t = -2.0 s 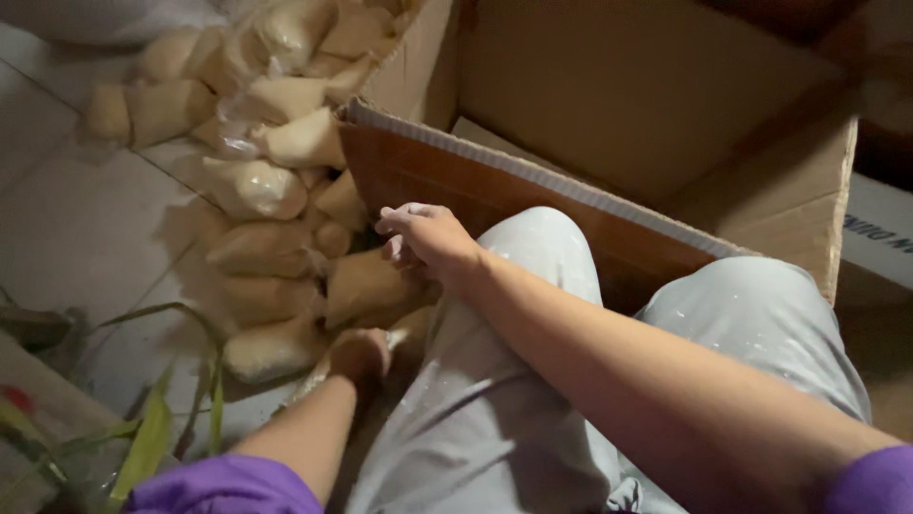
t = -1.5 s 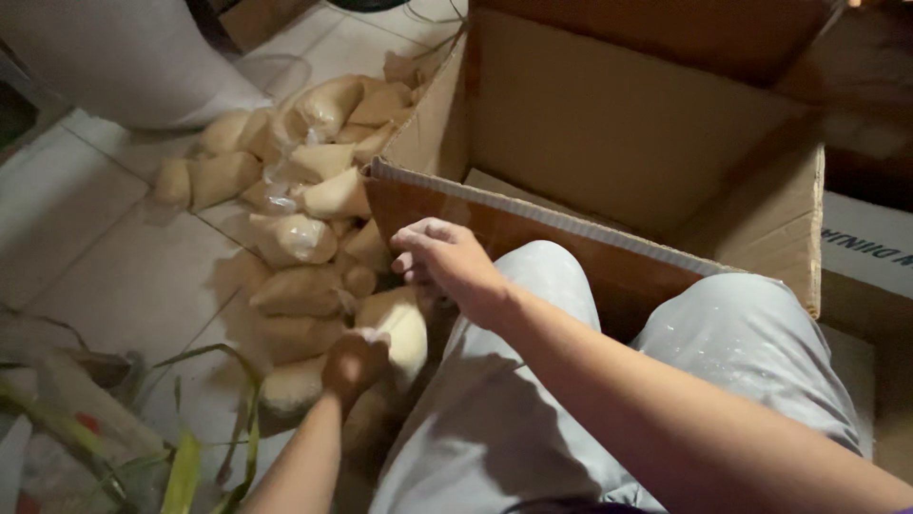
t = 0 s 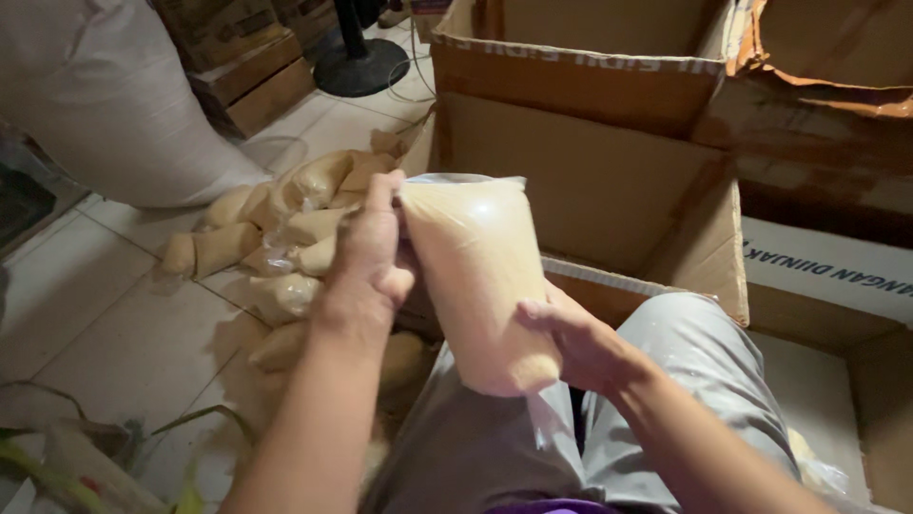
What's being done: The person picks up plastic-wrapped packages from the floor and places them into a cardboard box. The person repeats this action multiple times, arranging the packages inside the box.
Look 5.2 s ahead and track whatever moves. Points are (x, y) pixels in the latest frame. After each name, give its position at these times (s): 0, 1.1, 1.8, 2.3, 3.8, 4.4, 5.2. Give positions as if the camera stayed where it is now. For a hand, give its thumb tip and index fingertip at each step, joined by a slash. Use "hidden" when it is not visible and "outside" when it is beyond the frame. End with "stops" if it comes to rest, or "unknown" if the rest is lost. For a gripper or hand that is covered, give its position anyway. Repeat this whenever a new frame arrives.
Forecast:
plastic bag of pale yellow powder: (478, 283) (728, 307) (856, 284) (843, 332) outside outside outside
left hand: (394, 170)/(410, 182) (681, 276)/(668, 259) (856, 262)/(773, 227) (760, 266)/(778, 264) outside/(895, 363) outside outside/(821, 495)
right hand: (526, 306)/(486, 279) (785, 308)/(670, 314) (770, 365)/(867, 263) outside/(794, 299) outside outside outside

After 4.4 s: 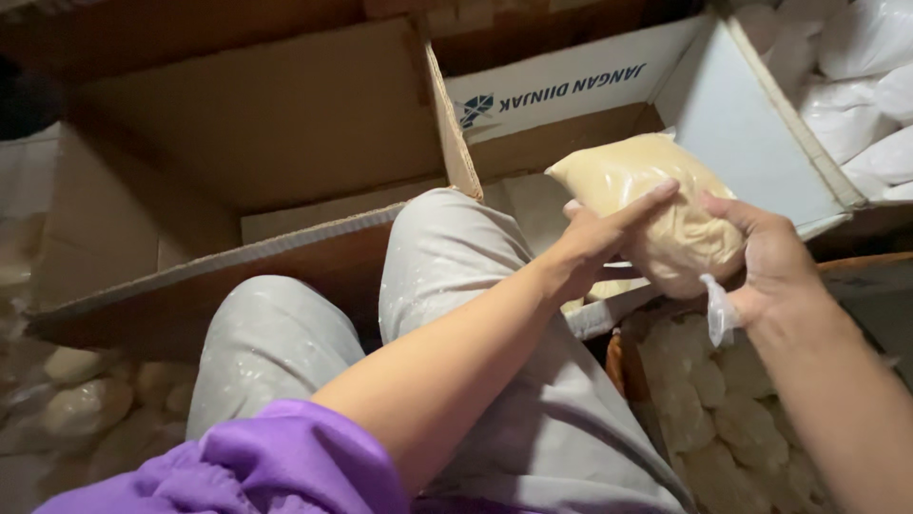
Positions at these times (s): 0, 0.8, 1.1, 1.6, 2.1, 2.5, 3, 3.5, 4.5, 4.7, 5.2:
plastic bag of pale yellow powder: (656, 211) (656, 208) (647, 231) (639, 255) (639, 262) (641, 262) (643, 266) (640, 255) stops
left hand: (666, 194)/(647, 205) (616, 333)/(613, 310) (609, 330)/(610, 312) (612, 329)/(607, 303) (609, 328)/(607, 302) (629, 333)/(606, 301) (615, 336)/(601, 304) (611, 343)/(607, 304) (597, 346)/(595, 313) (594, 357)/(598, 334) (598, 357)/(599, 325)
right hand: (707, 197)/(676, 198) (671, 200)/(685, 173) (655, 231)/(663, 200) (634, 256)/(637, 226) (628, 263)/(624, 237) (620, 263)/(618, 241) (629, 268)/(621, 251) (610, 250)/(610, 256) (520, 274)/(534, 275) (521, 277)/(536, 276) (532, 279)/(542, 271)

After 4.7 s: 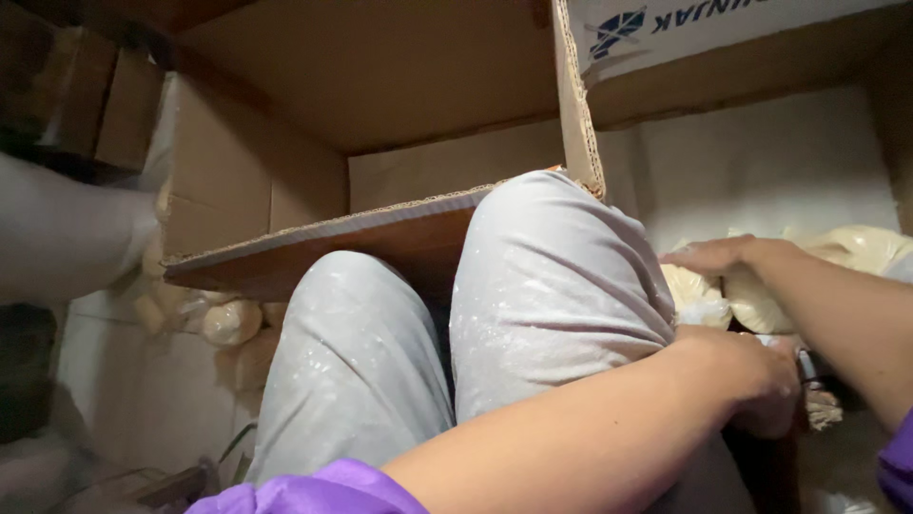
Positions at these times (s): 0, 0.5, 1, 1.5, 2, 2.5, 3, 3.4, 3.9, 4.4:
left hand: (758, 421)/(769, 381) (762, 413)/(771, 361) (768, 395)/(757, 339) (788, 395)/(761, 366) (834, 447)/(828, 387) (714, 361)/(727, 320) (405, 293)/(421, 301) (245, 306)/(265, 303) (266, 359)/(274, 354) (331, 378)/(336, 374)
right hand: (660, 261)/(682, 258) (676, 267)/(692, 252) (696, 271)/(702, 248) (748, 265)/(755, 252) (777, 265)/(769, 238) (766, 250)/(756, 204) (510, 211)/(506, 165) (233, 325)/(249, 284) (165, 428)/(185, 404) (222, 399)/(238, 379)

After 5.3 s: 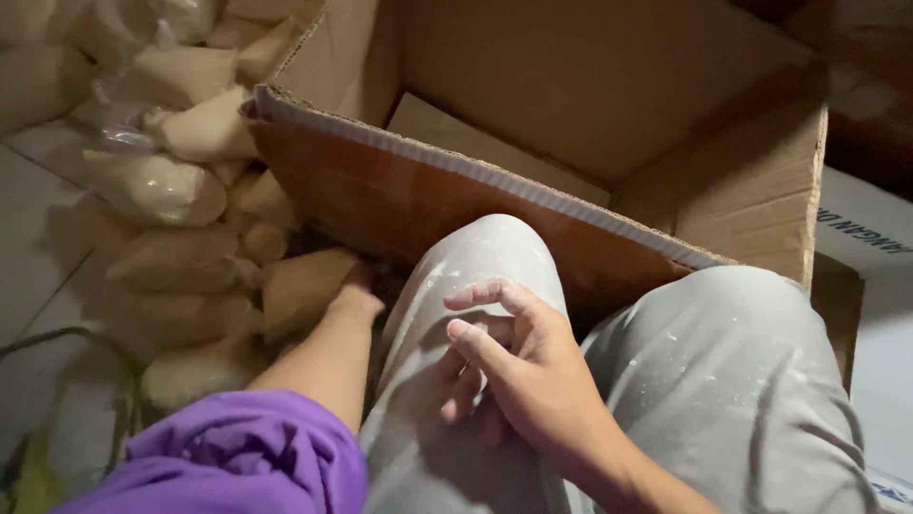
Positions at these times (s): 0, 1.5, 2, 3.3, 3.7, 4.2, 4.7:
plastic bag of pale yellow powder: (305, 290) (266, 315) (255, 329) outside outside outside outside
left hand: (379, 265)/(373, 268) (256, 315)/(263, 322) (210, 311)/(214, 328) outside outside/(904, 450) outside outside
right hand: (455, 328)/(448, 310) (482, 368)/(471, 334) (465, 390)/(453, 347) outside/(841, 408) outside/(902, 512) outside outside

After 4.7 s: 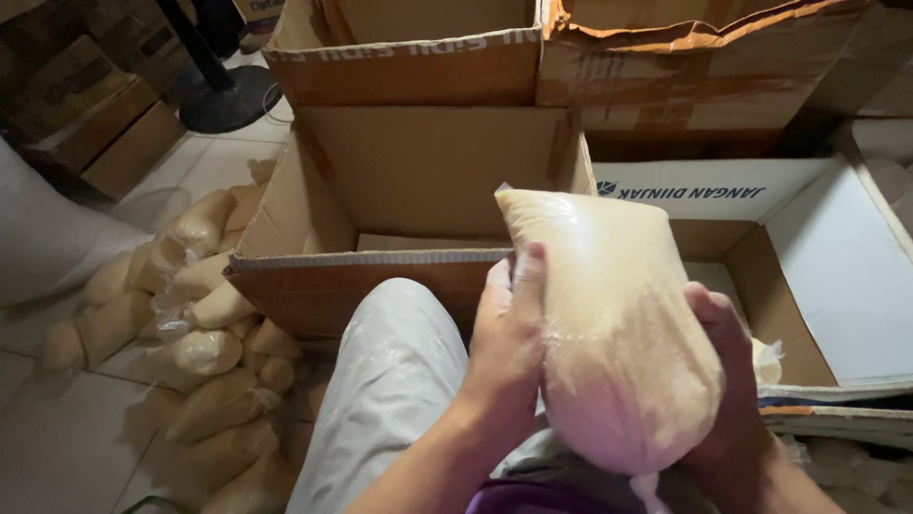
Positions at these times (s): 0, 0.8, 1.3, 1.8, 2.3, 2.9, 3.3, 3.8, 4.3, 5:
plastic bag of pale yellow powder: (613, 328) (613, 325) (611, 331) (606, 343) (604, 353) (602, 336) (598, 331) (591, 336) (550, 316) (681, 232)
left hand: (531, 245)/(575, 247) (634, 329)/(582, 276) (628, 337)/(572, 279) (601, 306)/(590, 287) (603, 320)/(582, 284) (607, 325)/(585, 264) (601, 323)/(575, 263) (577, 329)/(573, 268) (525, 276)/(547, 269) (632, 148)/(663, 154)
right hand: (702, 294)/(607, 293) (666, 250)/(600, 267) (656, 251)/(599, 270) (643, 251)/(595, 277) (657, 228)/(607, 259) (658, 241)/(616, 278) (655, 236)/(619, 272) (641, 247)/(614, 274) (597, 314)/(581, 288) (751, 323)/(692, 292)

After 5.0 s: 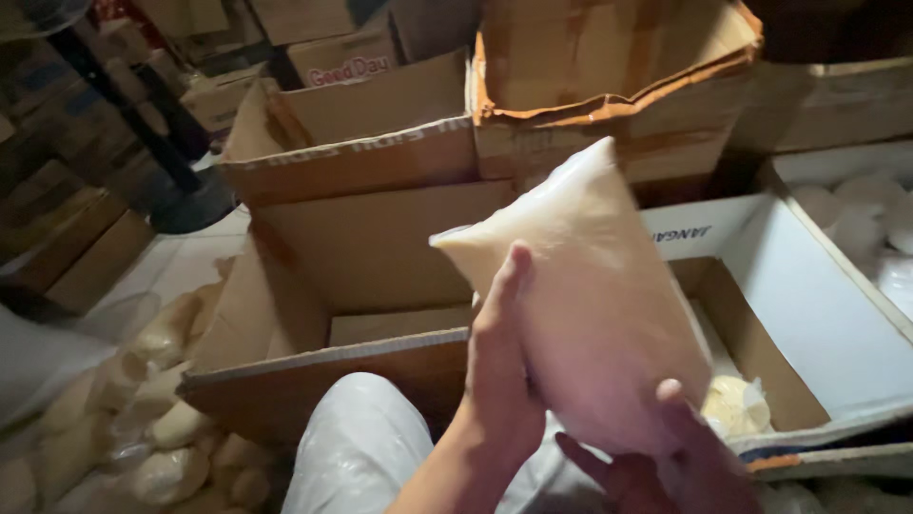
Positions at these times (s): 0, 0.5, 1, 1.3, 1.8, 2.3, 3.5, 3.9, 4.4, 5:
plastic bag of pale yellow powder: (592, 307) (798, 314) (882, 337) (892, 333) (798, 340) (755, 378) (757, 404) (749, 397) (763, 413) (769, 400)
left hand: (512, 250)/(557, 241) (694, 224)/(689, 241) (688, 294)/(687, 295) (670, 338)/(669, 342) (676, 356)/(674, 369) (671, 355)/(668, 373) (671, 360)/(665, 381) (672, 359)/(668, 384) (680, 365)/(665, 382) (687, 382)/(675, 399)
right hand: (674, 386)/(629, 353) outside/(782, 386) outside/(908, 358) outside (793, 330)/(852, 308) (743, 377)/(765, 346) (736, 407)/(746, 366) (749, 412)/(748, 366) (795, 449)/(788, 446) (803, 359)/(810, 366)

